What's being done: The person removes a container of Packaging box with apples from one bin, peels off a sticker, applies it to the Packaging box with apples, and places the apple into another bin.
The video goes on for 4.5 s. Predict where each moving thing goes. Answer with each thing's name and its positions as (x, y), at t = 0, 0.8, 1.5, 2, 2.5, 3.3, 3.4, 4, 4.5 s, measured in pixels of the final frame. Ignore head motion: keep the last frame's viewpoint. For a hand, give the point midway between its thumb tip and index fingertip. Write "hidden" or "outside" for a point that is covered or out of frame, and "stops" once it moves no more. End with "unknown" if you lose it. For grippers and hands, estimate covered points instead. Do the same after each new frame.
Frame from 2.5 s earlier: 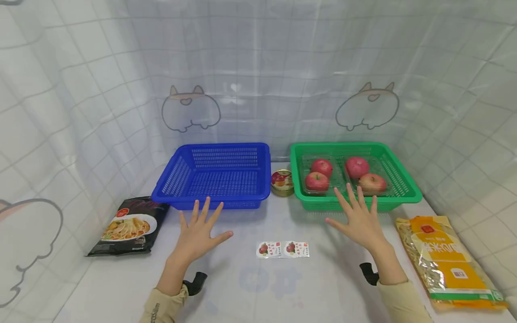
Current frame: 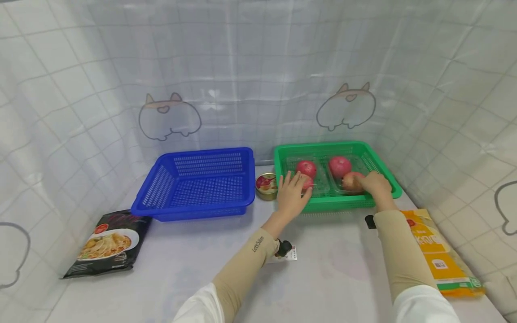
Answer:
clear plastic box with two apples: (347, 174) (344, 174) (343, 171) (344, 170) (346, 164) (349, 161) (349, 161) (343, 163) (336, 165)
left hand: (303, 183) (275, 186) stops
right hand: (357, 177) (356, 177) (356, 176) (357, 171) (362, 167) (366, 163) (366, 163) (362, 164) (356, 163)

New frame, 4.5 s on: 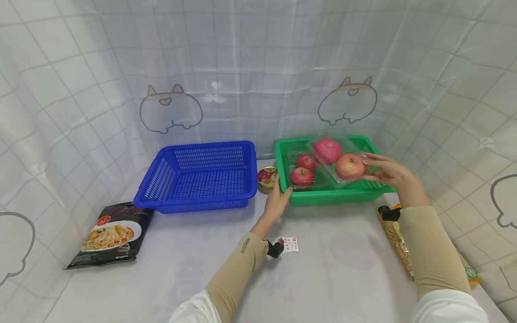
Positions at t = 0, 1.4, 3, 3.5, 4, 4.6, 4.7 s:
clear plastic box with two apples: (338, 159) (297, 169) (268, 228) (268, 245) (271, 242) (275, 225) (274, 225)
right hand: (357, 158) (318, 168) (291, 200) (284, 226) (289, 227) (292, 219) (291, 219)

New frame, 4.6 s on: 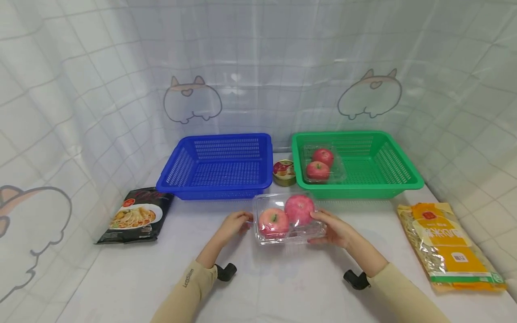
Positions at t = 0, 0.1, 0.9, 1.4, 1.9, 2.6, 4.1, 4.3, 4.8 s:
apple label sticker: hidden hidden (272, 249) (269, 260) (270, 260) (270, 260) (269, 259) (267, 262) (266, 258)
white backing strip with an apple label: hidden hidden (286, 250) (283, 261) (283, 260) (283, 260) (280, 260) stops
left hand: (243, 220) (241, 227) (257, 266) (254, 278) (255, 276) (250, 257) (253, 264) (253, 268) (262, 265)
right hand: (305, 212) (304, 212) (305, 211) (304, 212) (305, 216) (306, 213) (274, 264) (270, 267) (261, 259)

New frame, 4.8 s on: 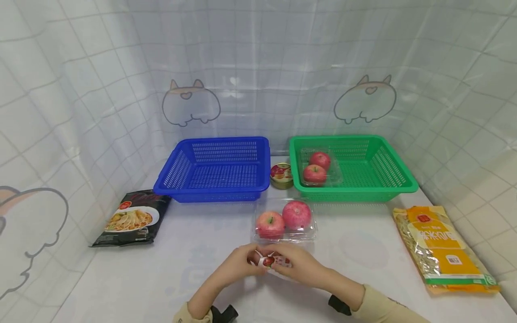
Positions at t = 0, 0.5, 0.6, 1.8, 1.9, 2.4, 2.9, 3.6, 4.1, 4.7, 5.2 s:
apple label sticker: (263, 260) (270, 247) (271, 246) (282, 239) (284, 228) (285, 212) stops
white backing strip with an apple label: (275, 262) (279, 255) (278, 255) (287, 272) (285, 274) (283, 279) stops
left hand: (260, 267) (261, 249) (262, 248) (256, 268) (255, 270) (259, 225) (272, 209) (274, 214) (274, 212) (275, 216) (268, 211)
right hand: (259, 261) (263, 245) (263, 245) (276, 233) (280, 224) (282, 206) (280, 207) (278, 208) (278, 205) (277, 205) (293, 207)

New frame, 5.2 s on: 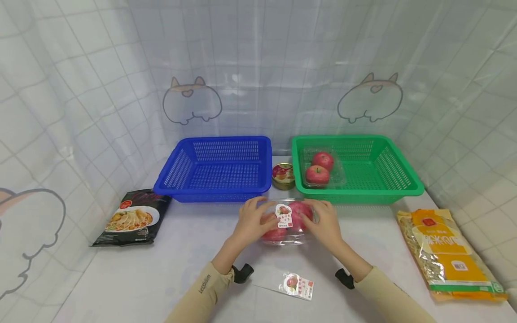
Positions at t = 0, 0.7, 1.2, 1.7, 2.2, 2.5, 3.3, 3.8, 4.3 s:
clear plastic box with two apples: (287, 222) (286, 222) (285, 224) (282, 220) (268, 201) (261, 194) (232, 166) (218, 162) (208, 160)
apple label sticker: (284, 215) (283, 216) (283, 219) (280, 215) (267, 197) (259, 189) (229, 160) (217, 157) (207, 154)
left hand: (270, 213) (252, 224) (252, 229) (245, 223) (229, 208) (222, 205) (202, 185) (192, 182) (184, 180)
right hand: (295, 210) (307, 218) (306, 222) (305, 217) (291, 194) (283, 183) (252, 166) (229, 165) (218, 160)

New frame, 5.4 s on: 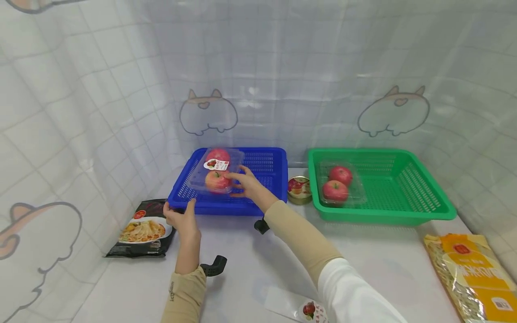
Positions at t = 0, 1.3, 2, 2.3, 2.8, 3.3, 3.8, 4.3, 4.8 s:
clear plastic box with two apples: (217, 170) (214, 180) (213, 185) stops
apple label sticker: (216, 164) (211, 175) (211, 181) stops
left hand: (170, 201) (174, 205) (174, 206) (173, 207) (173, 205) (173, 204) (187, 201) (221, 204) (284, 208)
right hand: (225, 170) (219, 179) (220, 186) (223, 183) (231, 175) (252, 175) (297, 166) (336, 159) (356, 154)

